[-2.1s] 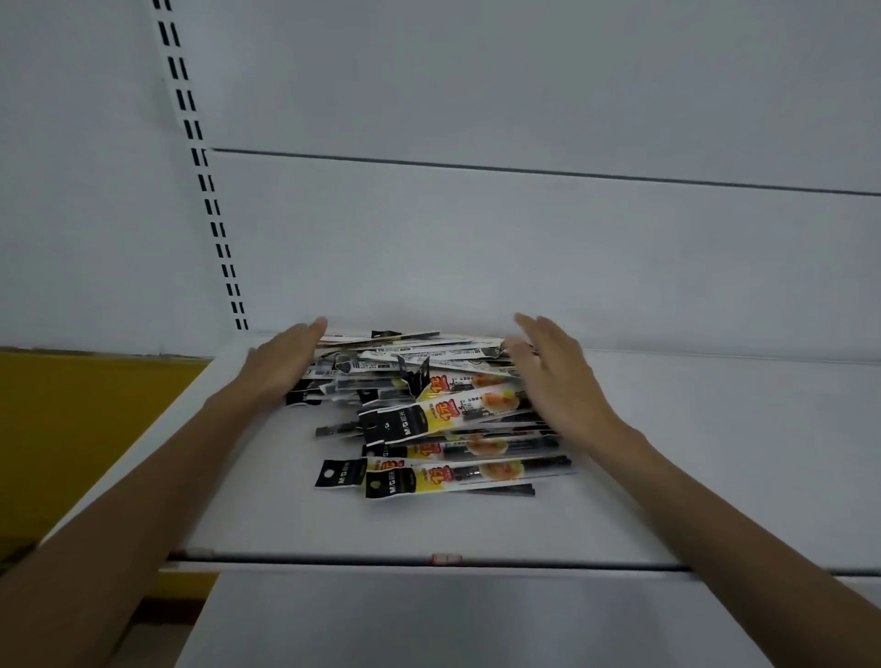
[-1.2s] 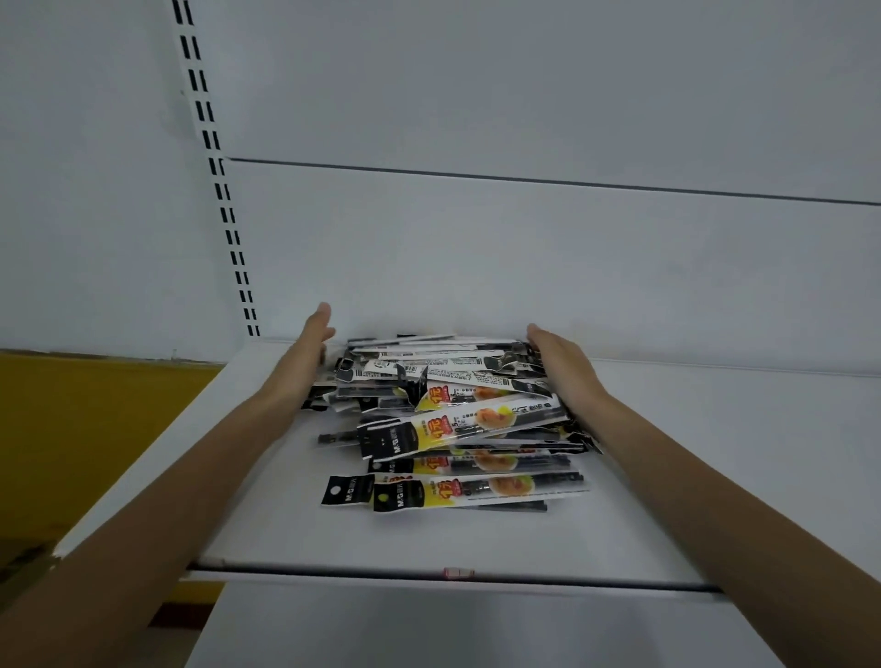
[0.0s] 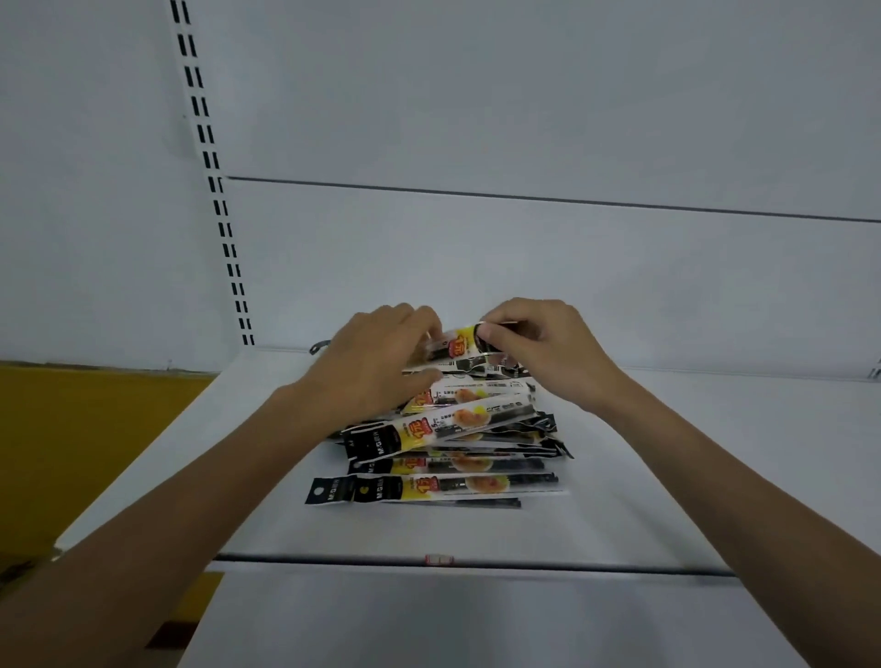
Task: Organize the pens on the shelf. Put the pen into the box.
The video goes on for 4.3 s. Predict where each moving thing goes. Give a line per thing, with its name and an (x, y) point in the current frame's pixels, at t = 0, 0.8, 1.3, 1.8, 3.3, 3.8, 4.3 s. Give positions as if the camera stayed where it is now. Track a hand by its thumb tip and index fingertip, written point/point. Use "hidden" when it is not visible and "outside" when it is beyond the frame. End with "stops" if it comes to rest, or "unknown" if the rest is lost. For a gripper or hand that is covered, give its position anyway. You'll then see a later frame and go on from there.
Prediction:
small bunch of packaged pen refills: (434, 351) (311, 356) (333, 359) (314, 332) (298, 367) (299, 342) (484, 338)
small bunch of packaged pen refills: hidden hidden hidden hidden (424, 380) (435, 361) (604, 333)
left hand: (446, 361)/(444, 325) (332, 359)/(344, 356) (355, 371)/(365, 361) (357, 296)/(354, 321) (308, 350)/(332, 352) (314, 335)/(327, 350) (486, 345)/(490, 361)
right hand: (480, 325)/(470, 335) (441, 392)/(432, 381) (440, 356)/(452, 366) (380, 338)/(387, 355) (409, 398)/(439, 398) (398, 370)/(415, 379) (591, 332)/(604, 343)

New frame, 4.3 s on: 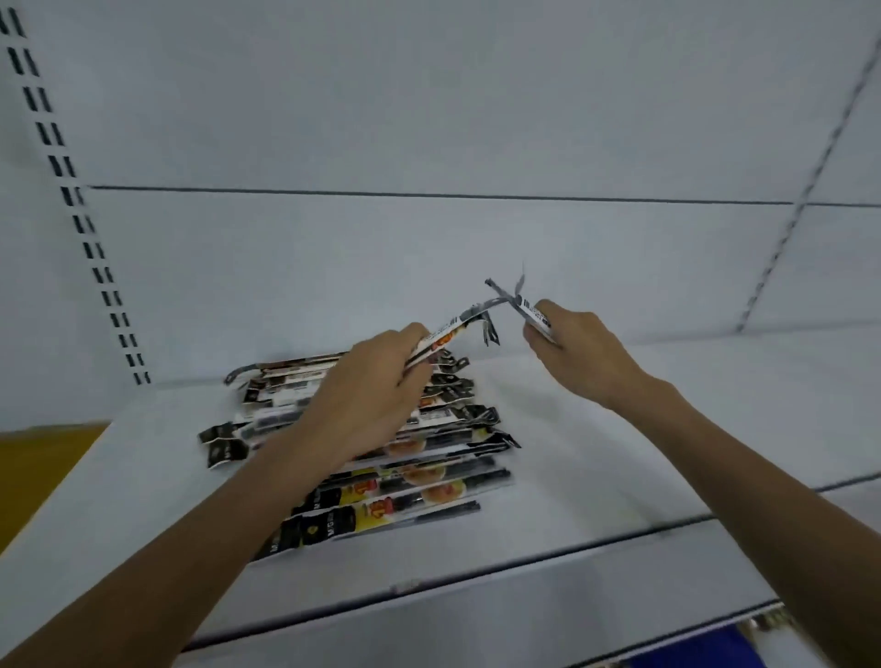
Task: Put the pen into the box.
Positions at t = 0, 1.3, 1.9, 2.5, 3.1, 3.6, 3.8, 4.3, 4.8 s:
small bunch of packaged pen refills: (429, 344) outside outside outside outside outside outside outside outside
small bunch of packaged pen refills: (540, 324) outside outside outside outside outside outside outside outside
left hand: (431, 351)/(438, 368) outside outside outside outside outside outside outside outside
right hand: (528, 324)/(541, 333) outside outside outside outside outside outside outside outside

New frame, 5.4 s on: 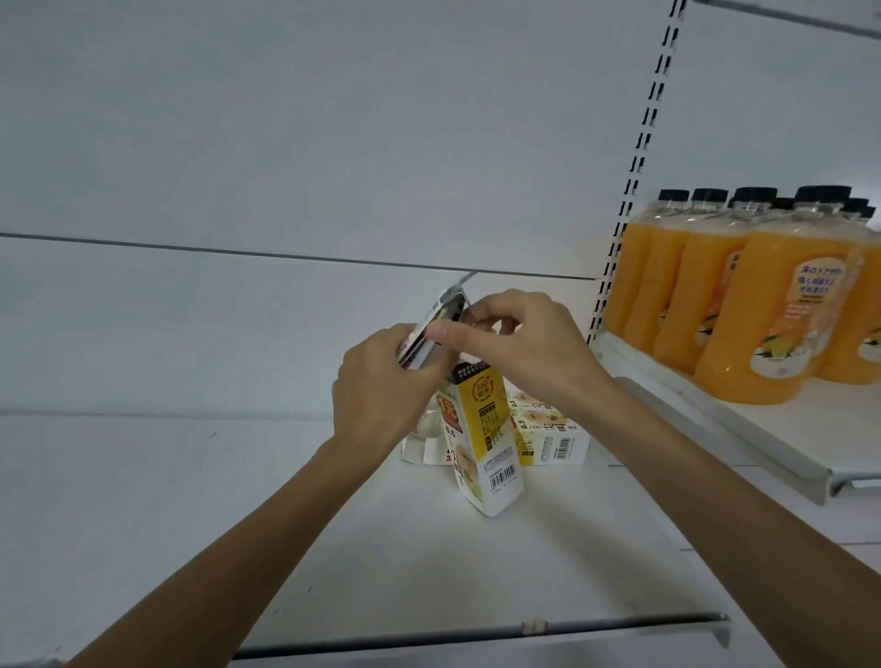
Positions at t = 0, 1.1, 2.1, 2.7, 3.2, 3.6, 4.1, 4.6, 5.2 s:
small bunch of packaged pen refills: (427, 335) (580, 238) hidden hidden hidden hidden hidden hidden hidden
yellow and white M&G refill box: (482, 430) (511, 431) (516, 415) (452, 425) (420, 429) (19, 540) hidden hidden hidden
yellow and white M&G refill box: (520, 441) (520, 441) (520, 441) (502, 438) (490, 462) (253, 479) outside hidden hidden
left hand: (452, 329)/(437, 351) (503, 363)/(506, 373) (437, 338)/(431, 315) (492, 410)/(455, 381) (469, 431)/(404, 367) (103, 535)/(1, 469) unknown
right hand: (425, 315)/(452, 336) (572, 209)/(573, 219) (495, 439)/(499, 399) (517, 443)/(505, 390) (467, 467)/(480, 432) (229, 492)/(217, 416) outside unknown

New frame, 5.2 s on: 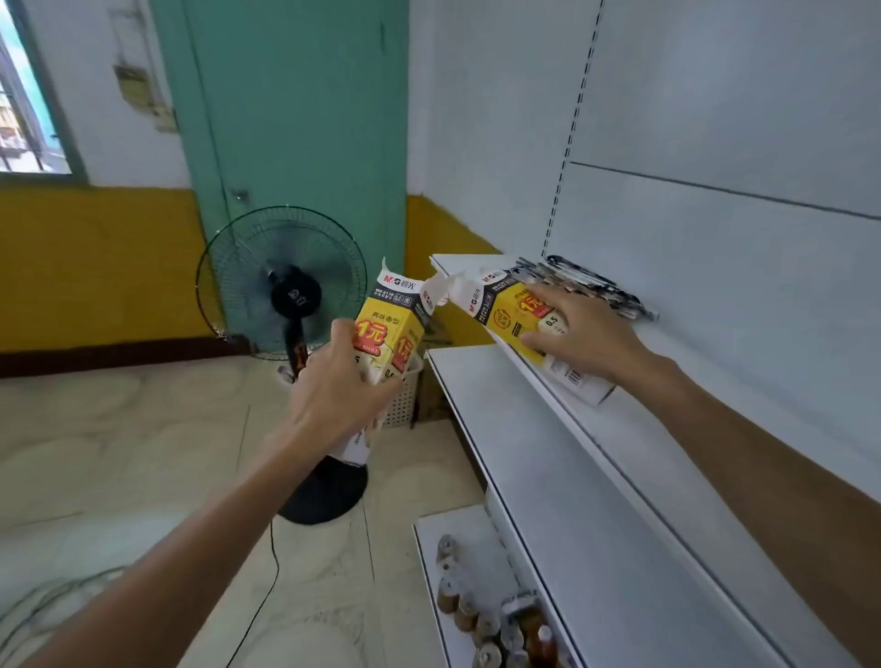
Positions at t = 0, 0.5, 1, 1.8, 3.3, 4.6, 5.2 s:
yellow and white M&G refill box: (377, 358) (452, 252) (531, 237) (490, 222) (491, 225) (472, 212) (470, 208)
yellow and white M&G refill box: (530, 328) (575, 262) (663, 319) (513, 211) stops
pair of packaged pen refills: hidden hidden hidden hidden (557, 245) (567, 198) (541, 111)
left hand: (400, 373)/(363, 333) (463, 263)/(455, 231) (537, 250)/(533, 219) (500, 210)/(511, 200) (502, 216)/(507, 195) (479, 172)/(490, 178) (475, 182)/(499, 185)
right hand: (522, 328)/(525, 275) (593, 285)/(624, 250) (688, 349)/(717, 339) (499, 207)/(506, 202) (555, 236)/(554, 245) (563, 188)/(554, 194) (536, 104)/(528, 120)

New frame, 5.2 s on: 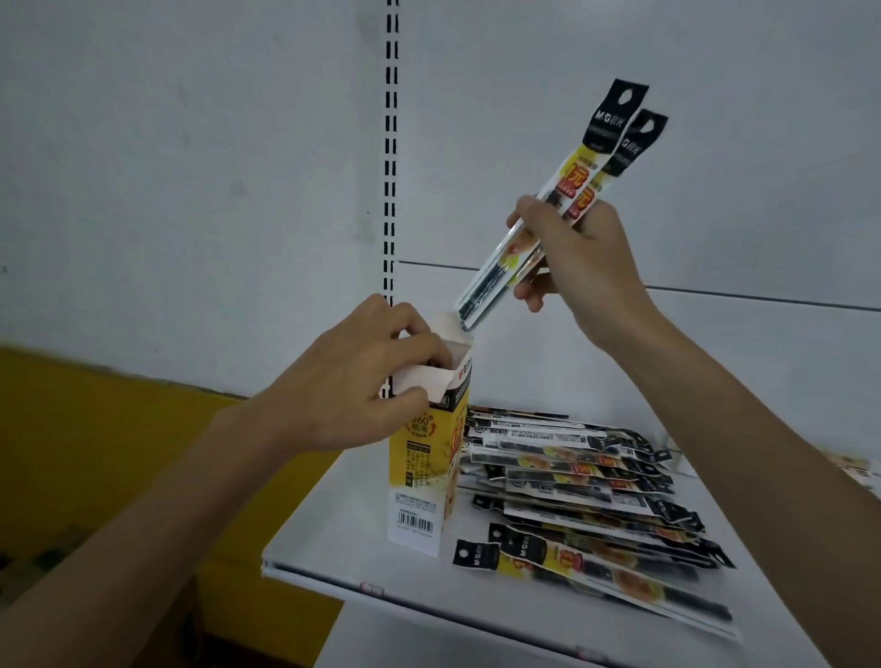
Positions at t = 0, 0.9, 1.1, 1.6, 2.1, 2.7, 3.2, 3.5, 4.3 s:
small bunch of packaged pen refills: hidden hidden hidden (540, 474) (560, 433) (544, 191) (440, 332) (432, 343) hidden
left hand: (427, 383)/(454, 363) (437, 362)/(449, 309) (442, 372)/(435, 361) (447, 374)/(450, 350) (445, 383)/(432, 370) (444, 385)/(446, 348) (438, 385)/(441, 360) (438, 386)/(432, 309) (458, 379)/(456, 357)
right hand: (521, 196)/(510, 229) (452, 339)/(426, 343) (526, 407)/(515, 403) (545, 490)/(539, 446) (551, 416)/(536, 432) (500, 237)/(531, 197) (423, 305)/(427, 307) (425, 322)/(414, 329) (552, 480)/(532, 462)

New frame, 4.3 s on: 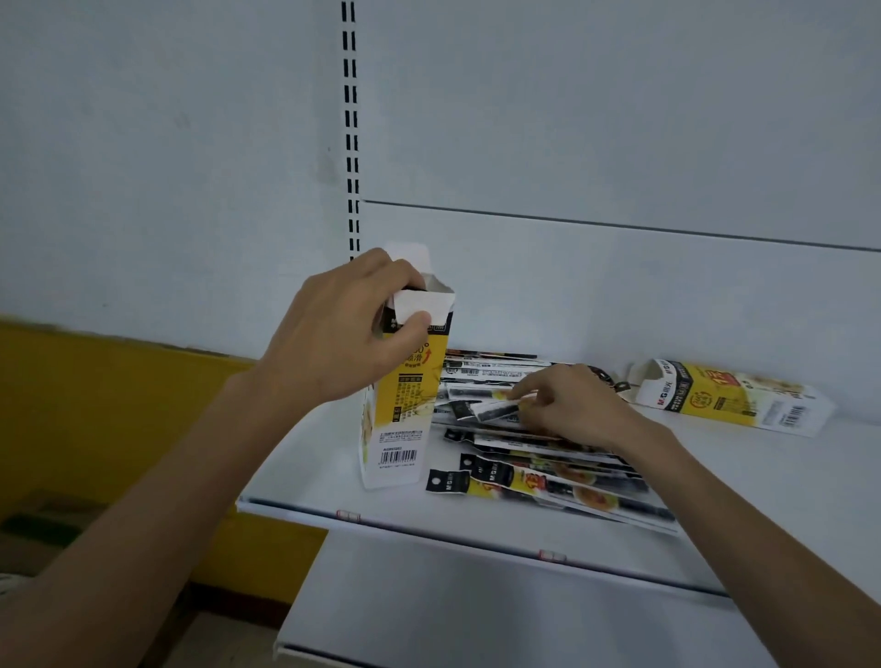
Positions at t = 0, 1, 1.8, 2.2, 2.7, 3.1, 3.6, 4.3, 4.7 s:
pair of packaged pen refills: hidden (530, 350) (508, 348) (494, 271) (459, 107) (412, 161) (414, 250) (391, 273) hidden
left hand: (426, 308)/(425, 290) (417, 312)/(408, 301) (412, 310)/(404, 301) (404, 316)/(398, 297) (409, 320)/(405, 301) (409, 314)/(410, 298) (408, 313)/(409, 291) (398, 309)/(386, 248) (397, 306)/(392, 266)
right hand: (520, 412)/(501, 397) (520, 367)/(512, 355) (529, 354)/(487, 342) (498, 290)/(475, 267) (426, 174)/(440, 145) (387, 209)/(387, 201) (383, 261)/(389, 256) (385, 237)/(385, 296) (390, 235)/(389, 246)

